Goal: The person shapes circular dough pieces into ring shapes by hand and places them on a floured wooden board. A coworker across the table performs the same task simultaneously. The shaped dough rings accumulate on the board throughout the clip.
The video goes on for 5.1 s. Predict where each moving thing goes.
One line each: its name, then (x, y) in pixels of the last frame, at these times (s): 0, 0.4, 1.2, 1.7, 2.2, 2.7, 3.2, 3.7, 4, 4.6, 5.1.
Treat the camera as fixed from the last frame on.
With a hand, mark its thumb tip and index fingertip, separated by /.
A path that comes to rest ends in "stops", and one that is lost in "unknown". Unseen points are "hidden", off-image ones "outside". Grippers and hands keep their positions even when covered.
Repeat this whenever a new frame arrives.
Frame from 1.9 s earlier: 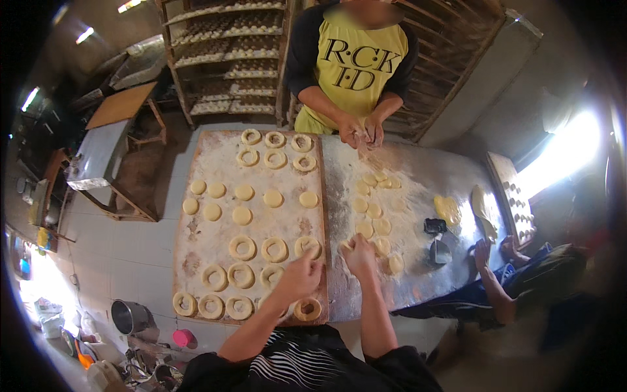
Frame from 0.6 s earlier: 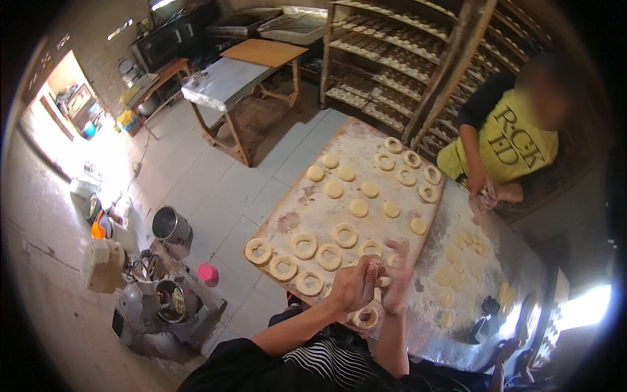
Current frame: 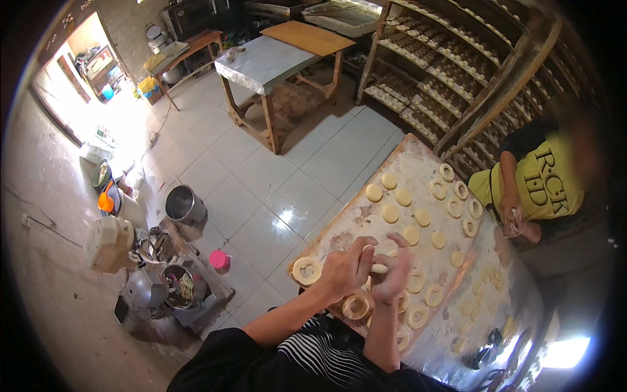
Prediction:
pale dough piece: (378, 268) (359, 250) (328, 243) stops
pale dough piece: (458, 345) (458, 345) (458, 345) (454, 345) (463, 339) (439, 330) (399, 280) (387, 260) (375, 249) (364, 243) (373, 248)
left hand: (368, 250)/(367, 243) (352, 225)/(346, 212) (326, 231)/(317, 205) (438, 339)/(439, 330) (453, 343)/(460, 332) (435, 314)/(435, 303) (395, 265)/(397, 262) (391, 240)/(392, 235) (387, 217)/(375, 202) (363, 243)/(366, 208) (430, 302)/(434, 291)
right hand: (364, 261)/(360, 250) (368, 222)/(363, 214) (388, 279)/(404, 263) (450, 344)/(456, 342) (458, 329)/(476, 318) (451, 321)/(449, 290) (412, 266)/(406, 249) (404, 252)/(397, 232) (405, 228)/(431, 223) (375, 246)/(402, 223) (457, 327)/(464, 325)

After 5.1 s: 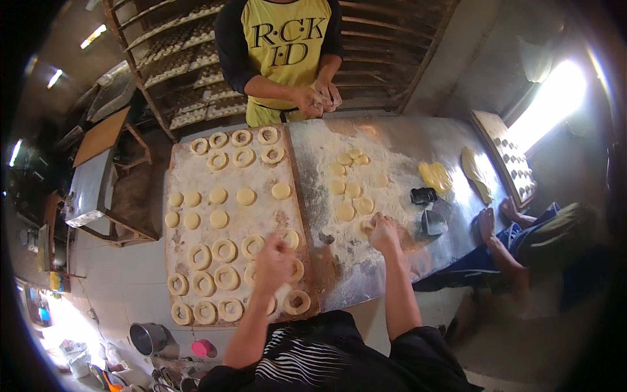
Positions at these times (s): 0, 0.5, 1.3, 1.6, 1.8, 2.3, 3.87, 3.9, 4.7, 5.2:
pale dough piece: (367, 227) (347, 248) (206, 270) (169, 266) (163, 268) (170, 258) stops
pale dough piece: (218, 219) (218, 219) (218, 219) (218, 219) (218, 219) (218, 219) (374, 234) (373, 234) (351, 245) (289, 255)
left hand: (289, 250)/(284, 237) (348, 256)/(342, 240) (208, 259)/(209, 252) (181, 257)/(183, 255) (172, 252)/(174, 249) (166, 227)/(156, 224) (367, 241)/(361, 230) (369, 241)/(362, 231) (349, 244)/(344, 233) (277, 244)/(276, 241)
right hand: (370, 228)/(376, 220) (348, 234)/(355, 209) (239, 242)/(201, 239) (187, 260)/(178, 245) (176, 251)/(172, 234) (176, 228)/(189, 210) (374, 241)/(378, 232) (373, 242)/(377, 232) (381, 220)/(349, 215) (303, 222)/(277, 220)

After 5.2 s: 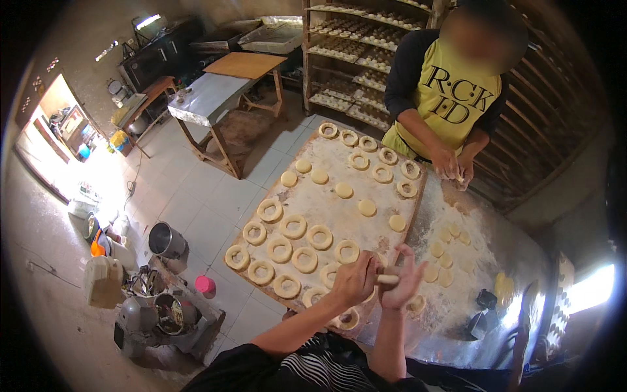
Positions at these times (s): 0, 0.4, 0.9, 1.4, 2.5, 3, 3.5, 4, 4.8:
pale dough piece: (387, 279) (346, 239) (346, 208) (332, 213) stops
pale dough piece: (366, 208) (366, 208) (366, 208) (366, 208) (456, 309) (447, 302) (412, 278) (376, 256) (368, 226)
left hand: (375, 263)/(374, 261) (344, 225)/(346, 225) (351, 186)/(339, 178) (332, 214)/(339, 186) (448, 309)/(445, 299) (438, 301)/(451, 289) (411, 276)/(406, 258) (373, 239)/(373, 237) (382, 207)/(377, 194)
right hand: (410, 260)/(385, 244) (372, 234)/(359, 218) (360, 200)/(373, 198) (344, 220)/(369, 205) (448, 311)/(456, 308) (435, 305)/(440, 285) (437, 271)/(416, 255) (426, 258)/(399, 229) (387, 213)/(399, 214)

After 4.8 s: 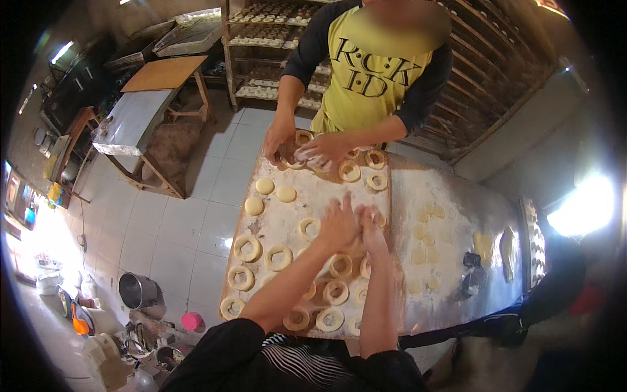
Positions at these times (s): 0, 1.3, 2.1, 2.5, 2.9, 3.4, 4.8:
pale dough piece: (415, 287) (422, 279) (433, 276) (404, 276) (376, 265) (383, 274) (370, 239)
pale dough piece: (355, 235) (342, 235) stops
pale dough piece: hidden (435, 265) hidden hidden (432, 282) stops
left hand: (360, 209)/(350, 195) (425, 277)/(423, 266) (435, 272)/(436, 264) (404, 279)/(406, 266) (368, 267)/(369, 257) (375, 252)/(376, 248) (366, 245)/(366, 221)
right hand: (366, 214)/(374, 208) (437, 269)/(443, 262) (450, 286)/(441, 265) (405, 284)/(406, 260) (393, 274)/(381, 251) (391, 265)/(393, 234) (398, 263)/(410, 247)

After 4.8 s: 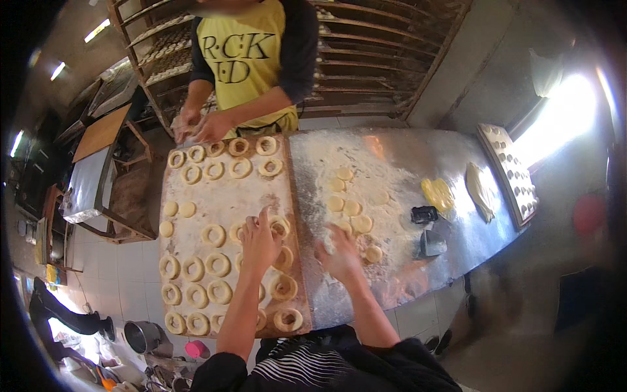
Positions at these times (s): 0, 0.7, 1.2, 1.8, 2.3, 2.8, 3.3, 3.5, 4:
pale dough piece: hidden (358, 264) (337, 273) (245, 281) (197, 258) (184, 233) (181, 241) (180, 242) hidden
pale dough piece: (170, 209) (170, 209) (170, 209) (170, 209) (170, 209) (170, 209) (170, 209) (170, 209) (209, 221)
pale dough piece: (167, 228) (167, 228) (167, 228) (167, 228) (167, 228) (167, 228) (167, 228) (173, 229) (192, 232)
left hand: (279, 235)/(271, 211) (361, 272)/(353, 267) (336, 273)/(326, 256) (235, 265)/(239, 262) (195, 242)/(198, 238) (190, 212)/(187, 211) (195, 237)/(182, 216) (191, 232)/(176, 217) (205, 236)/(199, 225)
right hand: (320, 245)/(332, 224) (358, 271)/(364, 254) (357, 252)/(335, 250) (247, 266)/(240, 240) (215, 224)/(200, 217) (183, 216)/(199, 193) (207, 239)/(203, 203) (200, 223)/(205, 197) (211, 224)/(215, 211)

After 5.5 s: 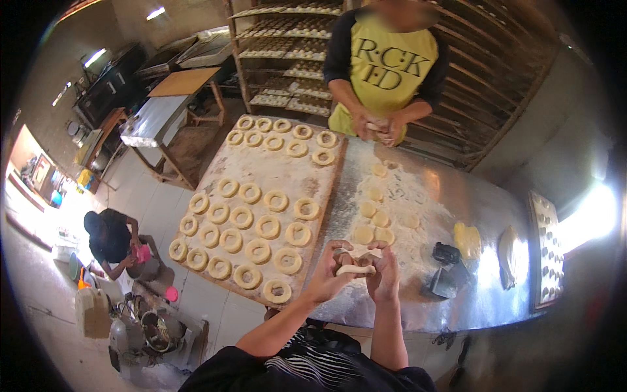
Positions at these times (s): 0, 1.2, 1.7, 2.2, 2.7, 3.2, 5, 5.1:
pale dough piece: (356, 267) (214, 187) (210, 167) (220, 182) (210, 180) stops
pale dough piece: hidden (358, 267) (358, 267) (358, 267) (358, 267) (354, 264) (225, 168) (227, 163)
left hand: (356, 274)/(354, 248) (213, 175)/(220, 173) (210, 162)/(215, 162) (222, 187)/(214, 166) (227, 182)/(224, 167) (346, 268)/(347, 260) (219, 158)/(223, 158) (215, 145)/(221, 148)
right hand: (381, 253)/(367, 248) (224, 174)/(226, 173) (208, 155)/(217, 154) (224, 185)/(234, 158) (323, 237)/(328, 231) (355, 269)/(363, 258) (240, 143)/(236, 143) (239, 135)/(234, 138)

